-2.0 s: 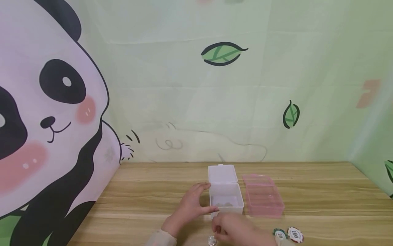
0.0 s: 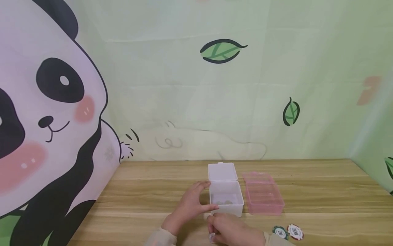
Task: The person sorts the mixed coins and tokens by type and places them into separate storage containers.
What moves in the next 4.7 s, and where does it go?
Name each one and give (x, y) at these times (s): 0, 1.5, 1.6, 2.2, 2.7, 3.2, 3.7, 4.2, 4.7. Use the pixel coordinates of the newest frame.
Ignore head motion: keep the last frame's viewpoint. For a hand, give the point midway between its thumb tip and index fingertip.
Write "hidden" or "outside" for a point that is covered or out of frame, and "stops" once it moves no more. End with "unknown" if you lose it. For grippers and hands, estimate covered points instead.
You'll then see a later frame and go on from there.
silver coin: (212, 237) (219, 213) (220, 208) (218, 196) (218, 200) stops
right hand: (208, 229) (216, 205) (217, 202) (215, 189) (217, 191) (217, 193) (217, 193) stops

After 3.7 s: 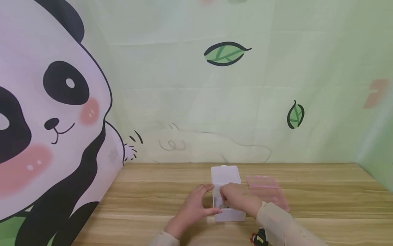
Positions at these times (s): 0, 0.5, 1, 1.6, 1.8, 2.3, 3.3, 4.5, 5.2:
left hand: (214, 191) (214, 191) (214, 192) (215, 191) (216, 192) (235, 206) (251, 224) (252, 232) (251, 232)
right hand: (220, 196) (221, 195) (221, 193) (238, 188) (243, 188) (255, 189) (270, 192) stops

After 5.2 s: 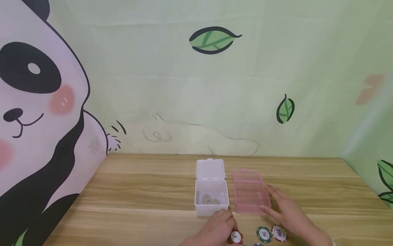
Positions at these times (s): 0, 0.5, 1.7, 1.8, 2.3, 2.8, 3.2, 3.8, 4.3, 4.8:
red 5 poker chip: (236, 237) (243, 231) (246, 192) (246, 192) (243, 196) (243, 199) stops
left hand: (232, 227) (238, 223) (239, 188) (239, 188) (239, 185) (239, 188) (241, 200) (245, 231) (242, 240) (241, 242)

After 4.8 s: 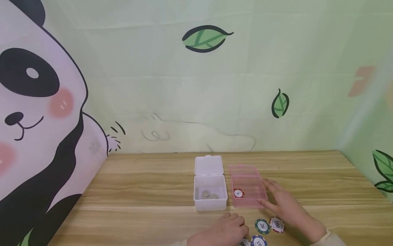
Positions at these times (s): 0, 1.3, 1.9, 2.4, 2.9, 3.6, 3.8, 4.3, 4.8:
white 500 poker chip: (244, 243) (244, 220) (245, 197) (246, 187) (246, 190) (245, 195) stops
left hand: (240, 235) (237, 213) (238, 191) (239, 183) (241, 184) (240, 184) (243, 188) (246, 213) (246, 227)

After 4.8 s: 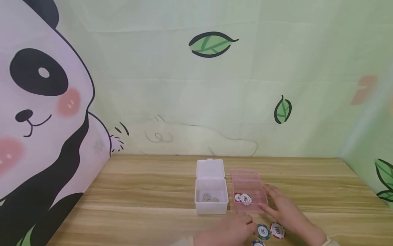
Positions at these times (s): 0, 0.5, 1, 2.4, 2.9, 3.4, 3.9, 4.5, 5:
blue 10 poker chip: (258, 244) (258, 244) (258, 243) (257, 243) (253, 233) (250, 219) (247, 207) (245, 194) (241, 201)
left hand: (246, 232) (250, 236) (252, 237) (248, 228) (244, 225) (241, 212) (239, 202) (237, 190) (236, 186)

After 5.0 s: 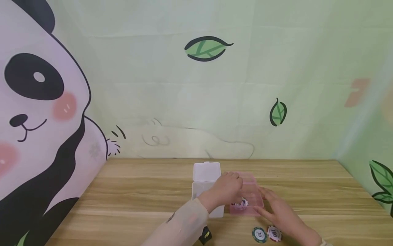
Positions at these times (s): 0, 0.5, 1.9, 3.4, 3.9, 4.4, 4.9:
green 20 poker chip: (260, 235) (260, 235) (260, 235) (261, 234) (260, 236) (258, 235) (252, 227)
left hand: (233, 189) (234, 188) (243, 200) (252, 227) (252, 229) (251, 228) (244, 219)

